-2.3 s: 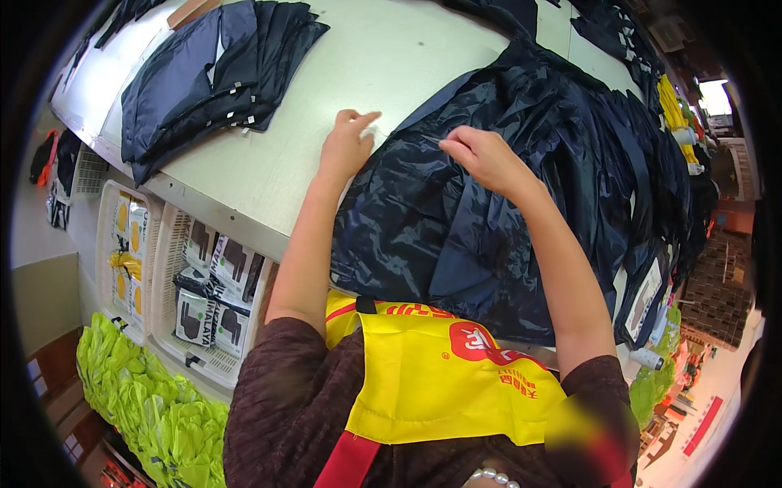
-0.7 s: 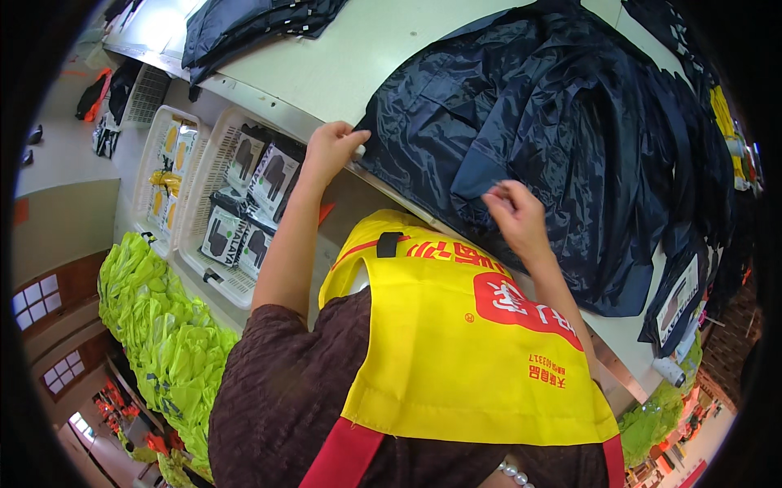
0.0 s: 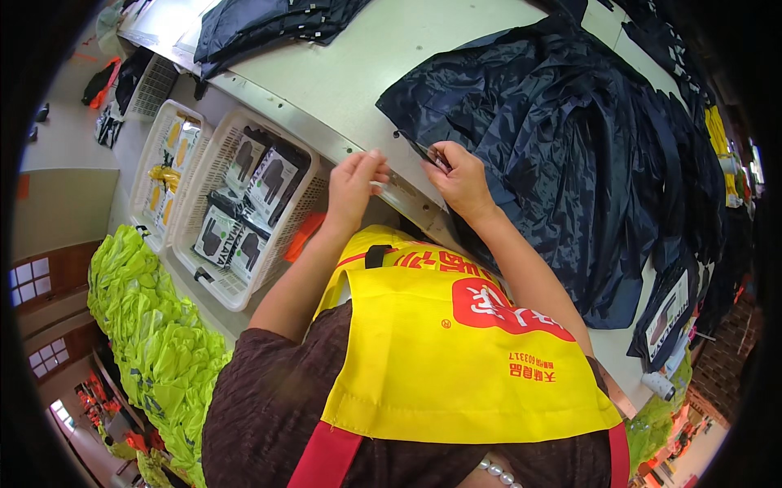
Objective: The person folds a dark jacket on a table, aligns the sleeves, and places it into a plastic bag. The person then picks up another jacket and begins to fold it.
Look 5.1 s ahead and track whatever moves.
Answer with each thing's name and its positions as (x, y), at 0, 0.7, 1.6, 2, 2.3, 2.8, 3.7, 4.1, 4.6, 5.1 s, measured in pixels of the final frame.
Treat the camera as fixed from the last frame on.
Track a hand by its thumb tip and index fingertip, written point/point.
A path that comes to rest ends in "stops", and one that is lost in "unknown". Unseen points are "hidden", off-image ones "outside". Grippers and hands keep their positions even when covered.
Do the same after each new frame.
dark navy jacket: (538, 146) (541, 151) (559, 156) (556, 151) (539, 159) (534, 167) (561, 153) (556, 143) (558, 149) (560, 150)
small thread snips: (434, 157) (445, 151) (477, 162) (476, 152) (496, 175) (521, 206) (553, 154) (546, 169) (539, 188) (516, 251)
left hand: (373, 149)/(385, 157) (399, 156)/(401, 159) (460, 152)/(462, 146) (461, 157)/(464, 150) (352, 120)/(357, 121) (496, 196)/(509, 169) (462, 114)/(488, 138) (501, 186)/(505, 171) (512, 193)/(515, 181) (521, 165)/(526, 174)
right hand: (429, 164)/(434, 154) (439, 158)/(444, 147) (484, 170)/(474, 189) (476, 155)/(468, 176) (504, 189)/(498, 200) (515, 207)/(522, 200) (541, 159)/(536, 165) (537, 178)/(532, 183) (530, 196)/(541, 184) (517, 254)/(522, 246)

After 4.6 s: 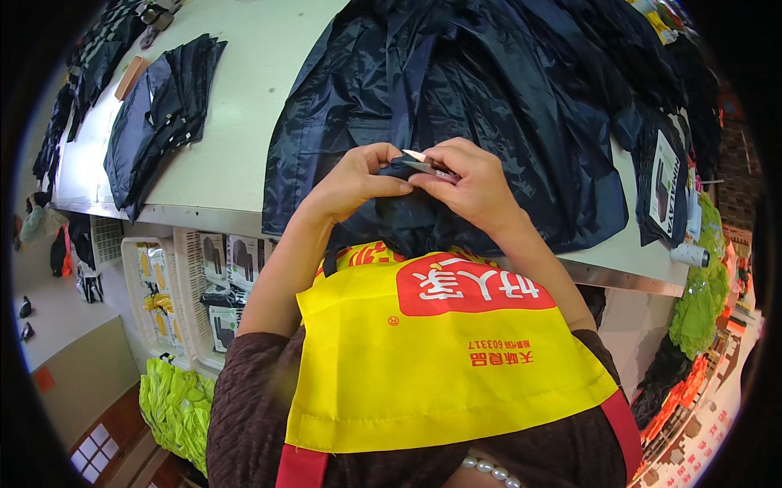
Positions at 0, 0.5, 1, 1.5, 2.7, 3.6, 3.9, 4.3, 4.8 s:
dark navy jacket: (440, 104) (439, 106) (442, 110) (440, 113) (458, 97) (515, 124) (488, 119) (514, 125) (452, 122)
small thread snips: (428, 165) (422, 253) (448, 175) (436, 171) (422, 176) (440, 127) hidden hidden hidden
left hand: (406, 186)/(405, 170) (392, 159)/(404, 161) (389, 162)/(406, 161) (391, 161)/(406, 160) (358, 204)/(358, 182) (314, 149)/(312, 152) (148, 154)/(150, 151) (378, 97)/(385, 104) (414, 175)/(414, 151)
right hand: (422, 179)/(428, 160) (425, 255)/(426, 244) (451, 189)/(455, 164) (443, 187)/(446, 165) (404, 194)/(425, 183) (440, 137)/(453, 140) (560, 186)/(572, 187) (527, 175)/(534, 173) (543, 230)/(548, 230)

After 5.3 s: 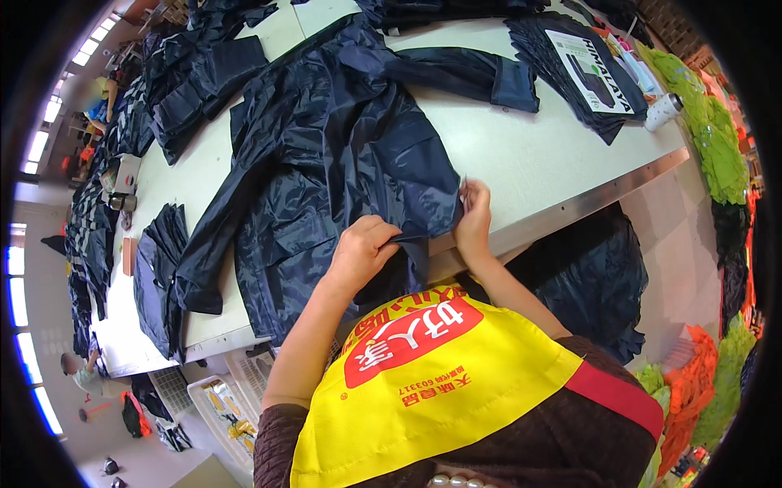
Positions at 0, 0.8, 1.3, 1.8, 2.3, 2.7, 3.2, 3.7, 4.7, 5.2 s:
dark navy jacket: (336, 177) (372, 184) (376, 167) (349, 163) (339, 189) (341, 190) (310, 194) (305, 194) stops
small thread snips: (464, 195) hidden hidden (408, 213) (551, 230) (481, 211) (362, 187) (365, 190) (372, 197) (357, 203)
left hand: (389, 246)/(396, 233) (371, 276)/(370, 264) (403, 230)/(395, 210) (369, 176)/(355, 147) (327, 236)/(327, 223) (333, 240)/(338, 227) (343, 236)/(343, 204) (337, 232)/(340, 213) (326, 222)/(333, 209) (334, 221)/(339, 215)
right hand: (453, 198)/(465, 184) (512, 213)/(511, 212) (546, 113)/(543, 115) (400, 220)/(397, 209) (559, 212)/(532, 210) (373, 187)/(366, 183) (346, 204)/(351, 209) (359, 176)/(356, 162) (377, 210)/(376, 183) (364, 212)/(363, 188)

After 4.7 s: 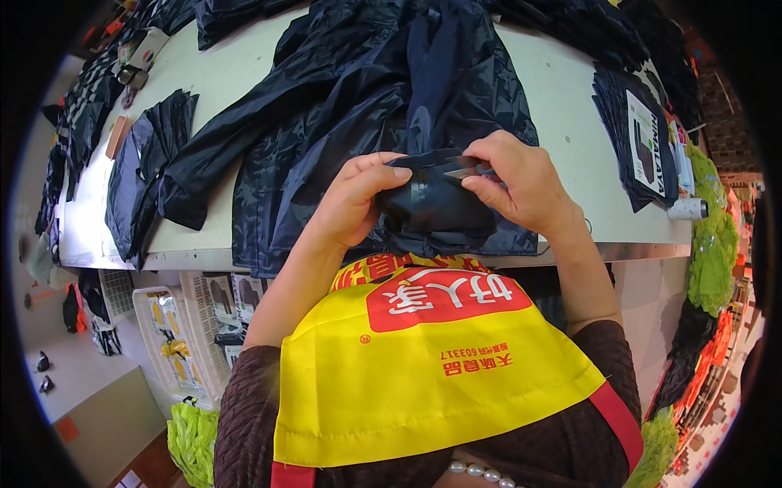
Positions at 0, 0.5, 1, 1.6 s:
small thread snips: (464, 168) (446, 168) (463, 155) (469, 162)
left hand: (401, 172)/(413, 161) (410, 175)/(417, 170) (404, 157)/(422, 163) (301, 170)/(303, 191)
right hand: (464, 184)/(473, 157) (451, 180)/(460, 155) (438, 182)/(439, 158) (440, 176)/(448, 169)

